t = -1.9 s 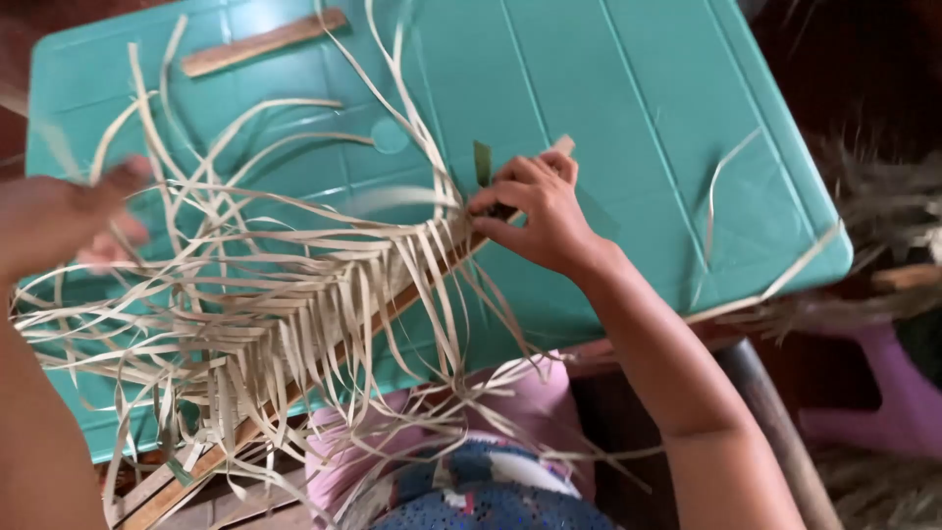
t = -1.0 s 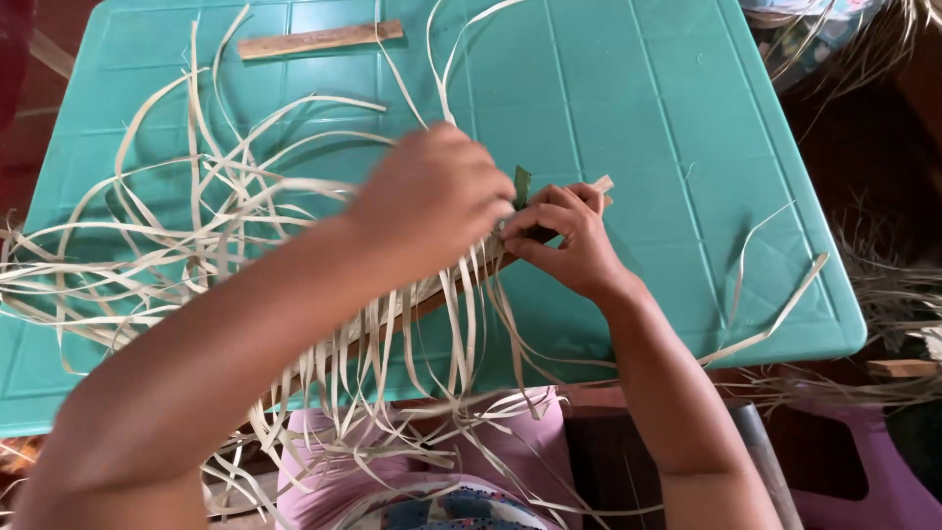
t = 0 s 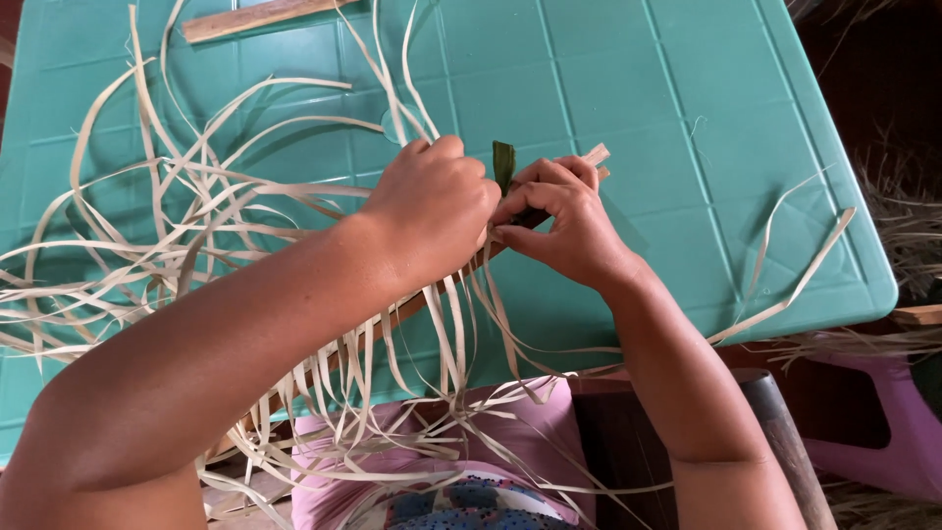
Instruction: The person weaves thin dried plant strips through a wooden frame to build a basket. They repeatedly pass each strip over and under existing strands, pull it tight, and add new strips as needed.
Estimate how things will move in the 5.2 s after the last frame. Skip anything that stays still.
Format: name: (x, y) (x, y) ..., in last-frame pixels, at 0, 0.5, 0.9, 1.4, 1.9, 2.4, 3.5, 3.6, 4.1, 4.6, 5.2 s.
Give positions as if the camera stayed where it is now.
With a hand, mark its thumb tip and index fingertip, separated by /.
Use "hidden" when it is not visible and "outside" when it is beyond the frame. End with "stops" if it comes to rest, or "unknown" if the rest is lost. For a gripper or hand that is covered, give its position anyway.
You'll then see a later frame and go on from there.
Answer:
woven strip panel on wooden frame: (368, 324) (370, 327) (370, 338) (364, 329) (356, 303) (357, 308) (359, 327) (361, 326) (365, 330) (363, 336) (366, 343)
left hand: (477, 211)/(459, 224) (476, 220)/(465, 227) (487, 204)/(476, 222) (492, 222)/(462, 221) (470, 245)/(426, 240) (471, 239)/(435, 239) (497, 219)/(478, 237) (493, 224)/(471, 243) (476, 219)/(455, 222) (486, 219)/(468, 220) (484, 220)/(476, 223)

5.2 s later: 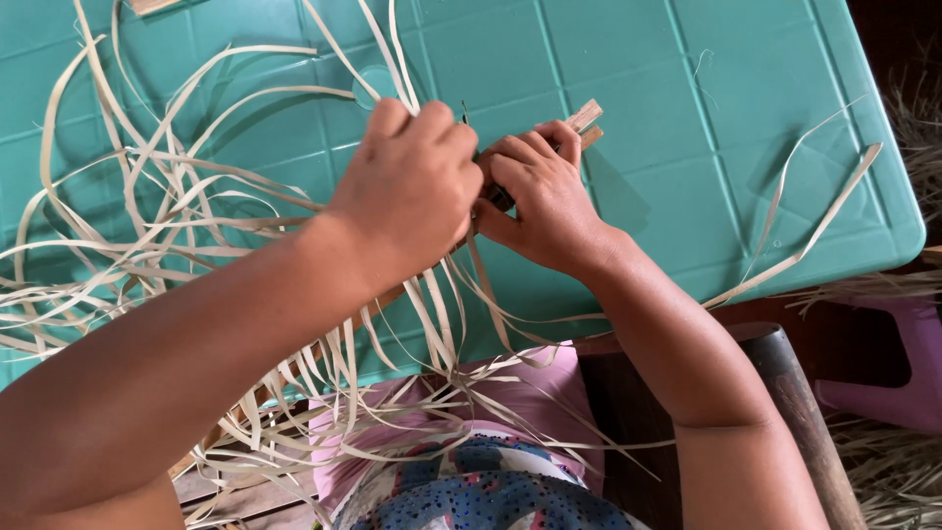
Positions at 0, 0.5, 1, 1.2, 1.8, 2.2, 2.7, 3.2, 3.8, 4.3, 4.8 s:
woven strip panel on wooden frame: (341, 327) (337, 309) (332, 292) (335, 296) (337, 297) (339, 292) (338, 306) (334, 346) (338, 313) (335, 288) (335, 285)
left hand: (458, 187)/(449, 191) (469, 174)/(435, 203) (450, 198)/(424, 205) (455, 201)/(444, 219) (456, 193)/(440, 213) (459, 187)/(441, 210) (466, 197)/(432, 224) (436, 174)/(448, 200) (459, 200)/(453, 193) (448, 184)/(439, 198) (453, 195)/(433, 208)
right hand: (484, 197)/(494, 192) (479, 190)/(492, 195) (476, 201)/(482, 197) (478, 201)/(479, 197) (474, 207)/(485, 195) (471, 199)/(488, 194) (480, 196)/(486, 201) (476, 204)/(492, 194) (475, 210)/(488, 192) (472, 203)/(487, 192) (468, 207)/(487, 193)

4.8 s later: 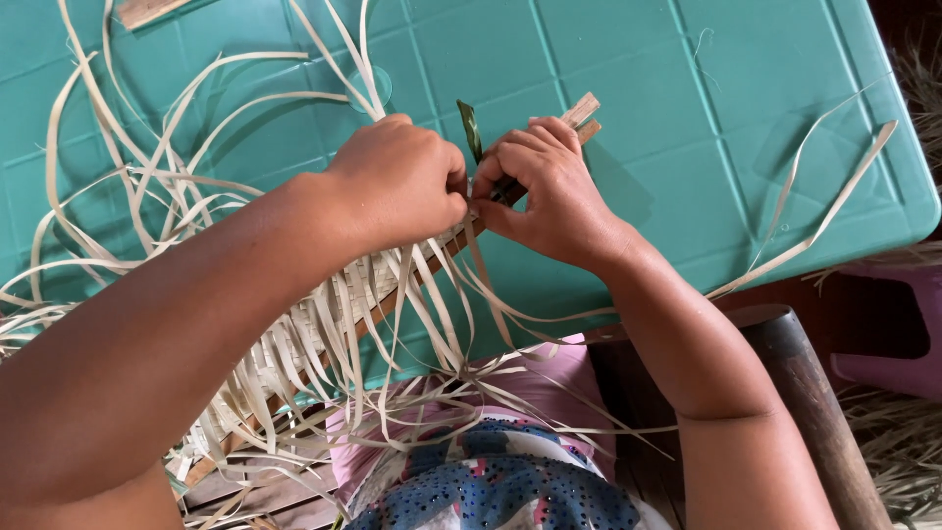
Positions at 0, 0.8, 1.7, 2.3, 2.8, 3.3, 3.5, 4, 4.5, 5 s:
long dried plant strip: hidden hidden hidden hidden hidden hidden (473, 311) (519, 282) (521, 272) (520, 283)
left hand: (451, 198)/(431, 213) (444, 238)/(435, 234) (458, 218)/(423, 199) (445, 206)/(402, 212) (449, 206)/(407, 214) (445, 203)/(405, 207) (446, 208)/(402, 212) (447, 202)/(408, 213) stops
right hand: (466, 209)/(484, 195) (465, 207)/(479, 192) (466, 202)/(474, 191) (465, 204)/(469, 195) (465, 203)/(473, 195) (475, 239)/(469, 192) (465, 254)/(468, 195) (469, 222)/(466, 229) (458, 208)/(457, 206) (462, 234)/(458, 239)

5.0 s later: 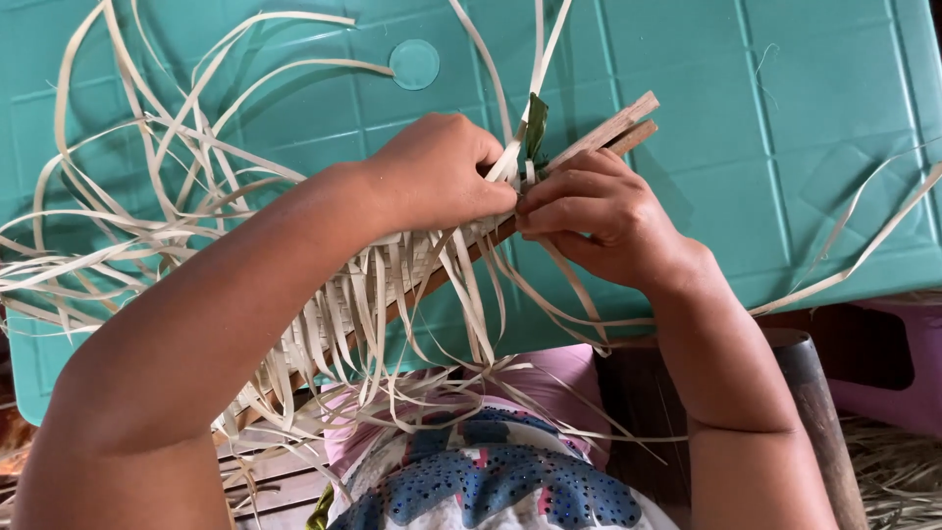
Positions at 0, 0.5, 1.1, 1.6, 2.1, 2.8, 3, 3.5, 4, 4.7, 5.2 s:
woven strip panel on wooden frame: (383, 280) (384, 280) (378, 281) (376, 282) (375, 283) (368, 280) (363, 284) (359, 294) (367, 291) (350, 303) (347, 301)
long dried plant strip: (574, 283) (570, 281) (576, 265) (583, 281) (550, 275) (763, 254) (905, 331) outside outside stops
left hand: (502, 191)/(462, 200) (505, 186)/(465, 198) (507, 200)/(465, 200) (497, 191)/(458, 196) (503, 196)/(464, 198) (497, 201)/(475, 204) (496, 205)/(449, 203) (478, 209)/(451, 217) (483, 203)/(465, 207) (443, 218)/(444, 195) (176, 127)/(152, 129)
right hand: (519, 226)/(515, 231) (521, 216)/(512, 230) (527, 171)/(533, 164) (511, 202)/(518, 201) (525, 175)/(522, 170) outside (712, 46)/(660, 112) outside (548, 194)/(539, 169) (492, 197)/(487, 177) (485, 193)/(483, 189)

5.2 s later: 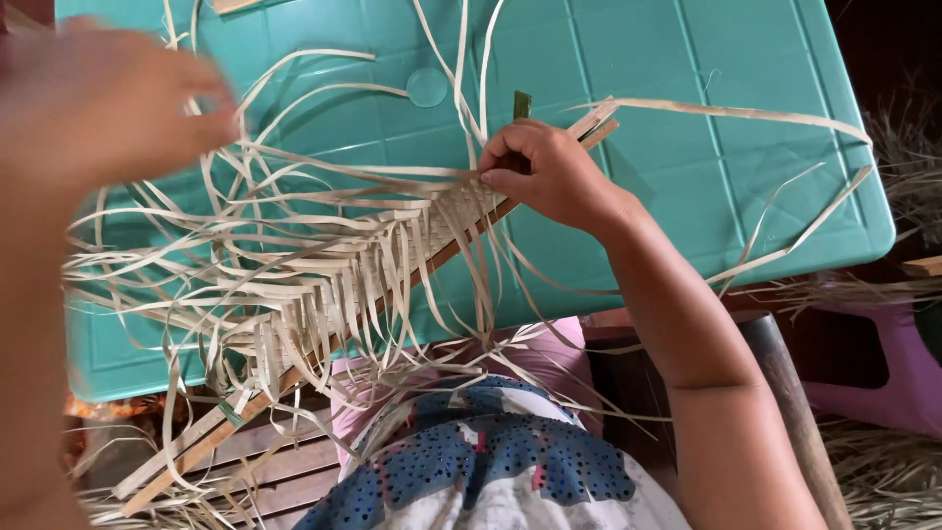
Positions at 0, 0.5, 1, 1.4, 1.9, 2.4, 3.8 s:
left hand: (256, 120)/(234, 124) (466, 181)/(460, 182) (466, 178)/(461, 190) (472, 182)/(464, 187) (476, 184)/(476, 182) (472, 183)/(474, 188) (493, 179)/(458, 187)
right hand: (487, 177)/(486, 174) (487, 153)/(484, 158) (482, 215)/(477, 211) (511, 214)/(501, 209) (483, 211)/(482, 220) (534, 97)/(522, 106) (520, 200)/(517, 195)

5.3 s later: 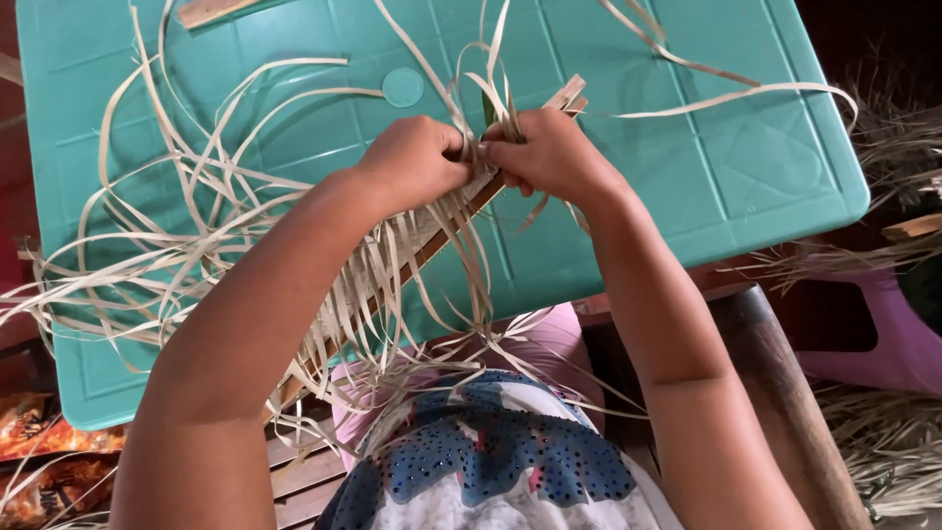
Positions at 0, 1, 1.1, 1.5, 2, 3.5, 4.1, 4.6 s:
woven strip panel on wooden frame: (383, 258) (382, 254) (382, 255) (382, 255) (381, 256) (358, 247) (355, 243) (344, 241)
left hand: (479, 171)/(448, 184) (470, 168)/(448, 183) (469, 168)/(450, 182) (472, 175)/(462, 179) (462, 167)/(465, 179) outside (421, 126)/(367, 96) (460, 190)/(445, 123)
right hand: (493, 157)/(491, 157) (474, 204)/(480, 196) (484, 183)/(492, 172) (496, 165)/(514, 159) (487, 122)/(507, 139) (596, 184)/(595, 171) (669, 341)/(652, 372) (521, 126)/(509, 119)

